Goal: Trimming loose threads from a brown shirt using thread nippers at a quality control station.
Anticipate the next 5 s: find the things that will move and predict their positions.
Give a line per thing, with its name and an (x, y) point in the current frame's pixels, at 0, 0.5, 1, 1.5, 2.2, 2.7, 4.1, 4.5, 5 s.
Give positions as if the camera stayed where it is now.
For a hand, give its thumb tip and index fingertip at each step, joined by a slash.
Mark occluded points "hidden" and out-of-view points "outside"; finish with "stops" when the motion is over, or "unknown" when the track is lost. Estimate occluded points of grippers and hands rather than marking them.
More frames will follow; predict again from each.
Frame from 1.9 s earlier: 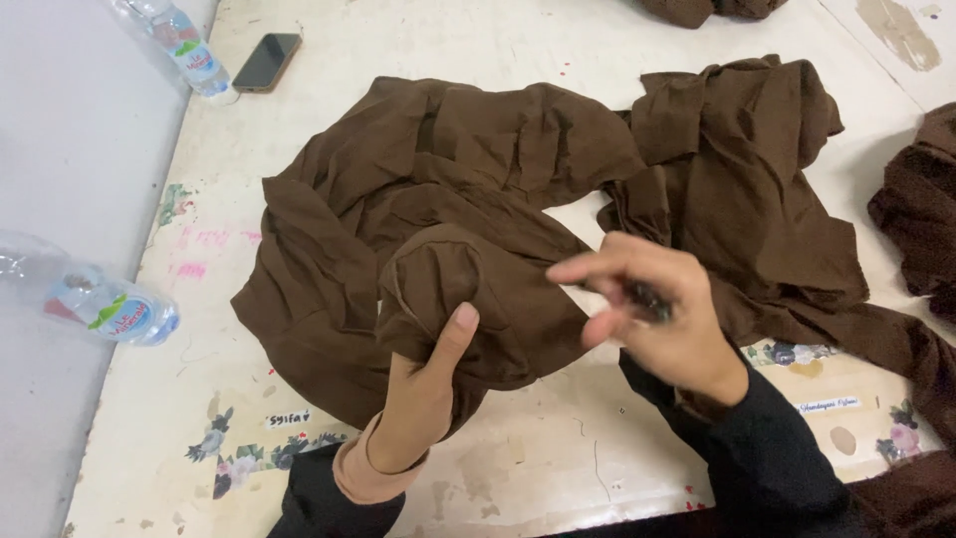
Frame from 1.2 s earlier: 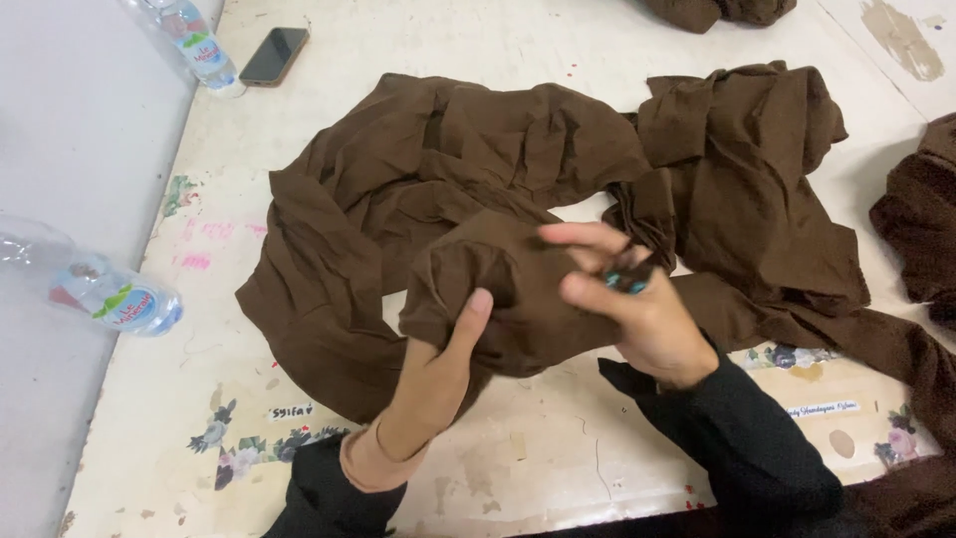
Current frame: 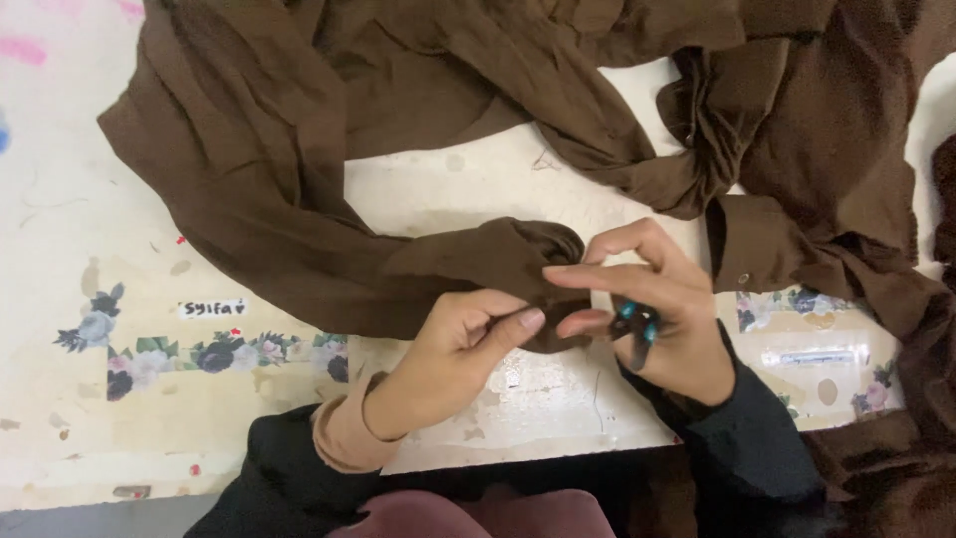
brown button-up shirt: (381, 82) (391, 83) (395, 84) (384, 87) (386, 83) (395, 83) (420, 69) (423, 64) (527, 35)
black and teal thread nippers: (636, 326) (637, 289) (635, 326) (587, 318) (575, 311) (599, 329) (552, 304) (690, 268) (899, 276)
left hand: (540, 317)/(538, 351) (544, 312)/(543, 304) (558, 318)/(540, 320) (517, 334)/(494, 349) (510, 340)/(506, 330) (547, 322)/(521, 360) (580, 466)/(575, 470) (424, 302)/(469, 288) (454, 530)/(398, 205)
right hand: (553, 319)/(558, 268) (582, 287)/(572, 301) (569, 307)/(561, 314) (573, 333)/(577, 291) (558, 329)/(571, 302) (578, 298)/(560, 298) (522, 326)/(525, 333) (639, 285)/(609, 266) (932, 318)/(748, 271)

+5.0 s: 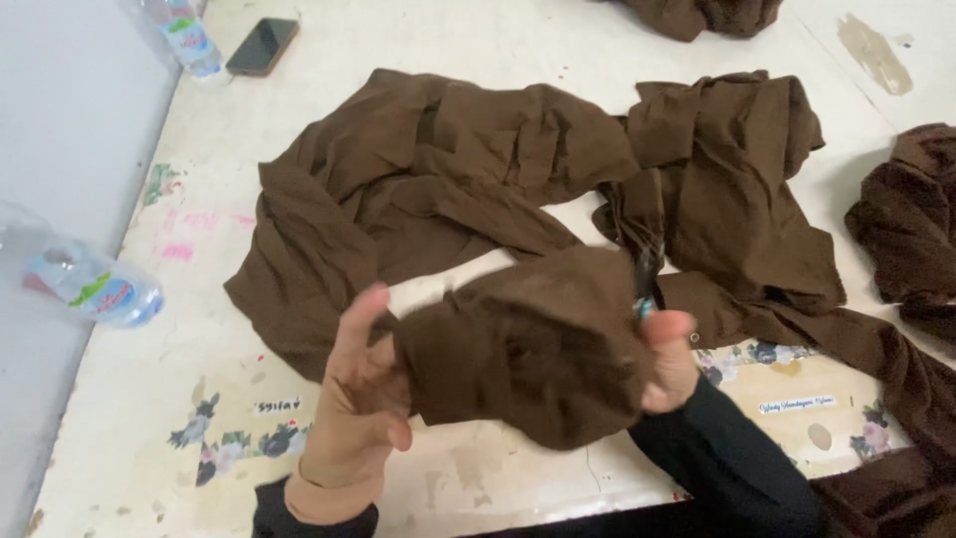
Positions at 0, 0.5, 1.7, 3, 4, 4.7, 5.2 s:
brown button-up shirt: (418, 217) (417, 221) (420, 228) (439, 226) (420, 226) (432, 213) (437, 209)
black and teal thread nippers: (645, 293) (597, 279) (607, 287) (608, 291) (576, 332) (583, 338) (604, 323)
left hand: (403, 434)/(379, 289) (464, 296)/(460, 252) (481, 292)/(495, 271) (523, 339)/(522, 356) (519, 344)/(530, 341) (466, 343)/(468, 302) (494, 360)/(487, 361)
right hand: (672, 313)/(574, 305) (558, 271)/(574, 276) (569, 273)/(568, 259) (574, 276)/(592, 232) (538, 346)/(555, 359) (544, 343)/(536, 346) (563, 348)/(603, 347)

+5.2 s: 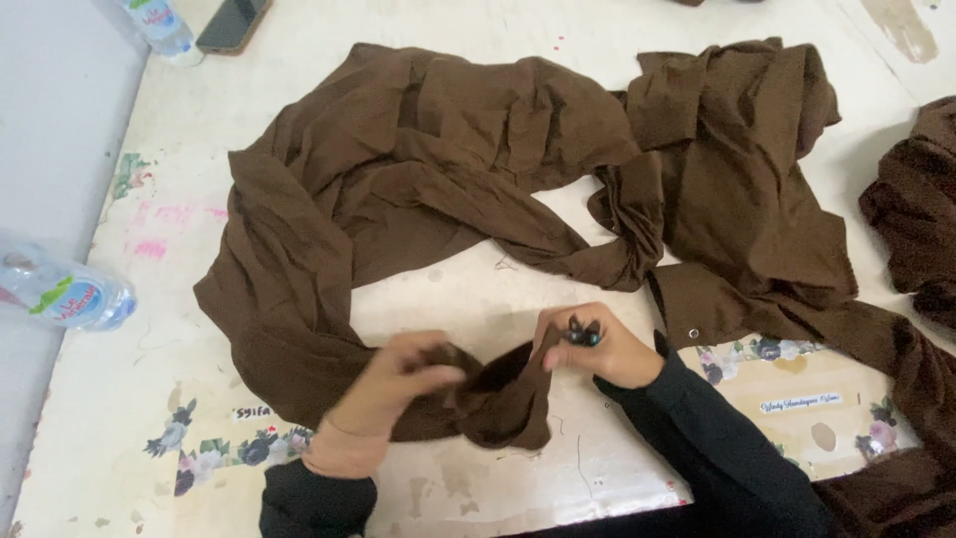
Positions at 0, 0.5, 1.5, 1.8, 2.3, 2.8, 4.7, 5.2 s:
brown button-up shirt: (400, 212) (398, 214) (401, 209) (396, 208) (392, 206) (391, 213) (435, 258) (426, 165)
black and teal thread nippers: (581, 333) (522, 360) (533, 349) (531, 347) (532, 351) (647, 221) hidden hidden
left hand: (465, 374)/(457, 374) (486, 345)/(481, 369) (511, 359)/(498, 364) (504, 355)/(465, 379) (493, 358)/(471, 377) (444, 317)/(453, 336) outside outside
right hand: (538, 360)/(580, 358) (497, 370)/(492, 364) (504, 352)/(508, 345) (516, 347)/(507, 344) (537, 357)/(500, 340) (607, 204)/(633, 179) outside unknown

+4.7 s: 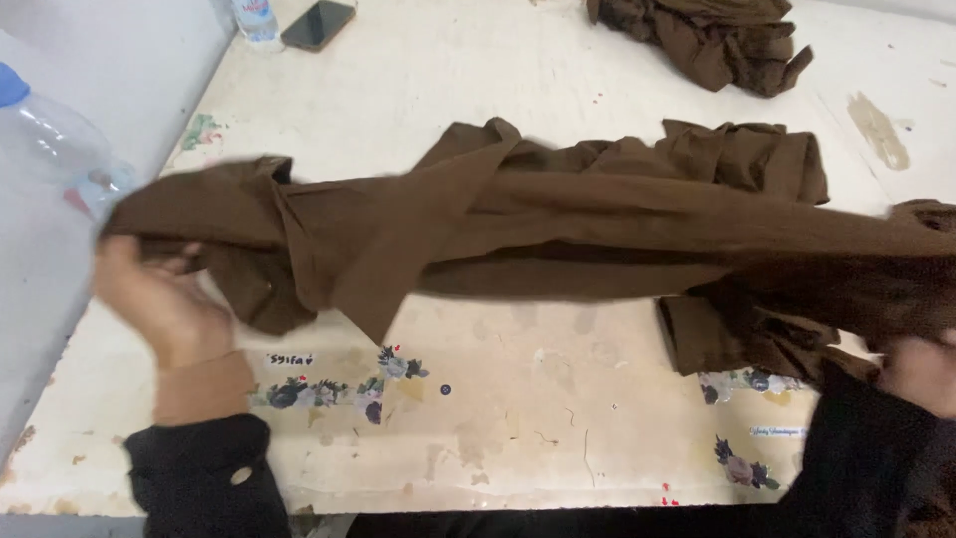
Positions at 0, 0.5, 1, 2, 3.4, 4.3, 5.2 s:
brown button-up shirt: (508, 224) (508, 151) (505, 166) (499, 196) (517, 205) (513, 211) (514, 212)
black and teal thread nippers: hidden hidden hidden (648, 281) (642, 319) (592, 340) (600, 321)
left hand: (137, 225)/(136, 197) (147, 78)/(134, 56) (338, 212)/(318, 187) (551, 359)/(571, 377) (533, 317)/(547, 320) (518, 358)/(529, 342) (515, 353)/(523, 342)

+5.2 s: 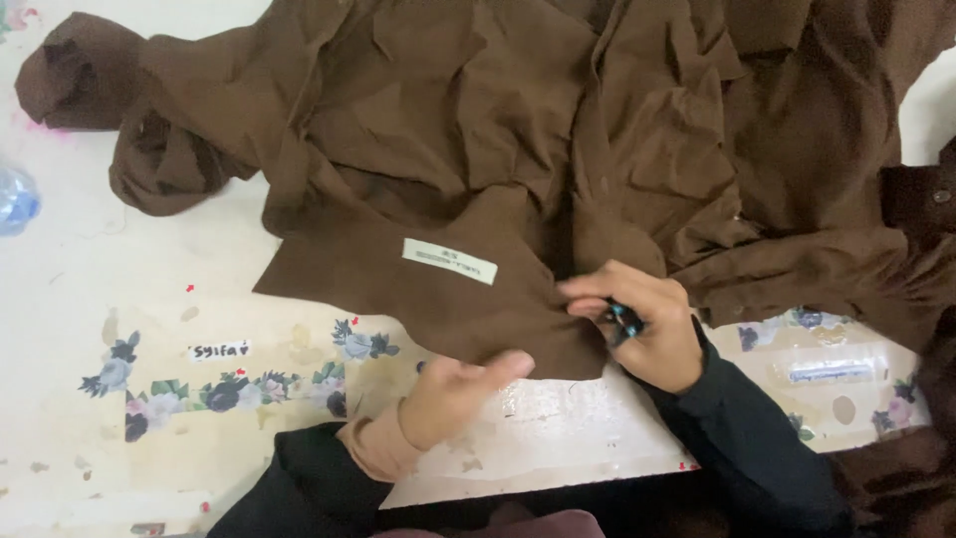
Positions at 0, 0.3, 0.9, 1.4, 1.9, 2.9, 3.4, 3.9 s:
brown button-up shirt: (485, 134) (505, 146) (502, 161) (499, 170) stops
black and teal thread nippers: (620, 320) (681, 266) (644, 319) (580, 366) (566, 336) (575, 395) (625, 419) (612, 395)
left hand: (499, 345)/(510, 321) (467, 334)/(471, 298) (518, 357)/(508, 325) (514, 372)/(520, 328) (507, 381)/(516, 338) (482, 359)/(513, 330) (480, 374)/(496, 342) (476, 373)/(497, 342)
right hand: (579, 298)/(564, 285) (641, 234)/(634, 213) (581, 317)/(589, 328) (552, 382)/(569, 337) (550, 354)/(554, 325) (552, 358)/(540, 356) (605, 359)/(585, 375) (556, 361)/(561, 335)

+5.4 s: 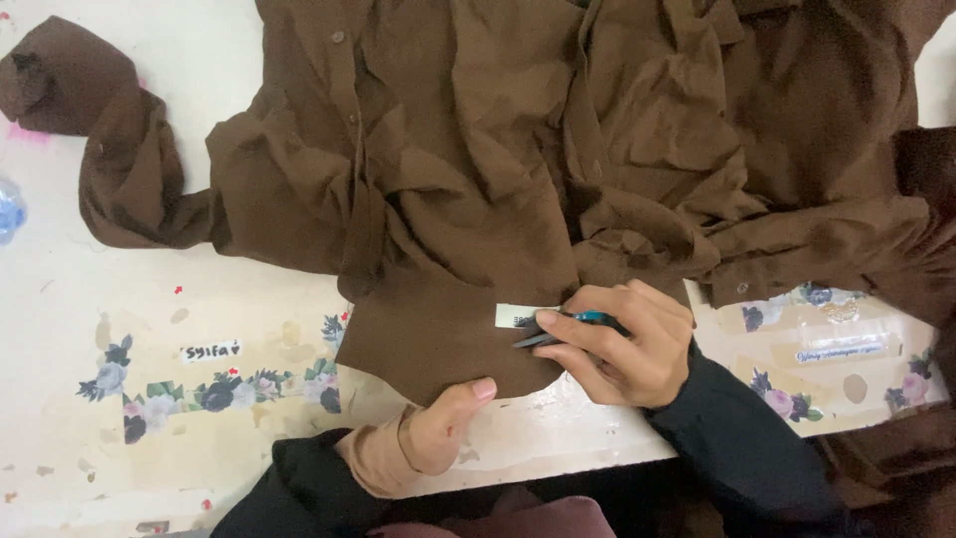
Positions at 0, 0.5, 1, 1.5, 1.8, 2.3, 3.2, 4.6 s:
brown button-up shirt: (481, 157) (481, 162) (486, 158) (490, 156) (489, 155) (487, 154) (481, 166) (458, 185)
black and teal thread nippers: (568, 327) (562, 333) (614, 363) (668, 379) (642, 357) (691, 349) (579, 380) (691, 283)
left hand: (480, 382)/(479, 335) (490, 387)/(500, 342) (481, 374)/(506, 338) (466, 373)/(500, 346) (452, 378)/(470, 349) (447, 374)/(457, 330) (501, 399)/(522, 379) (440, 420)/(400, 384)
right hand: (539, 346)/(543, 315) (548, 342)/(547, 327) (605, 344)/(578, 360) (598, 365)/(598, 343) (572, 342)/(572, 319) (640, 350)/(630, 343) (563, 329)/(561, 336) (657, 236)/(649, 224)

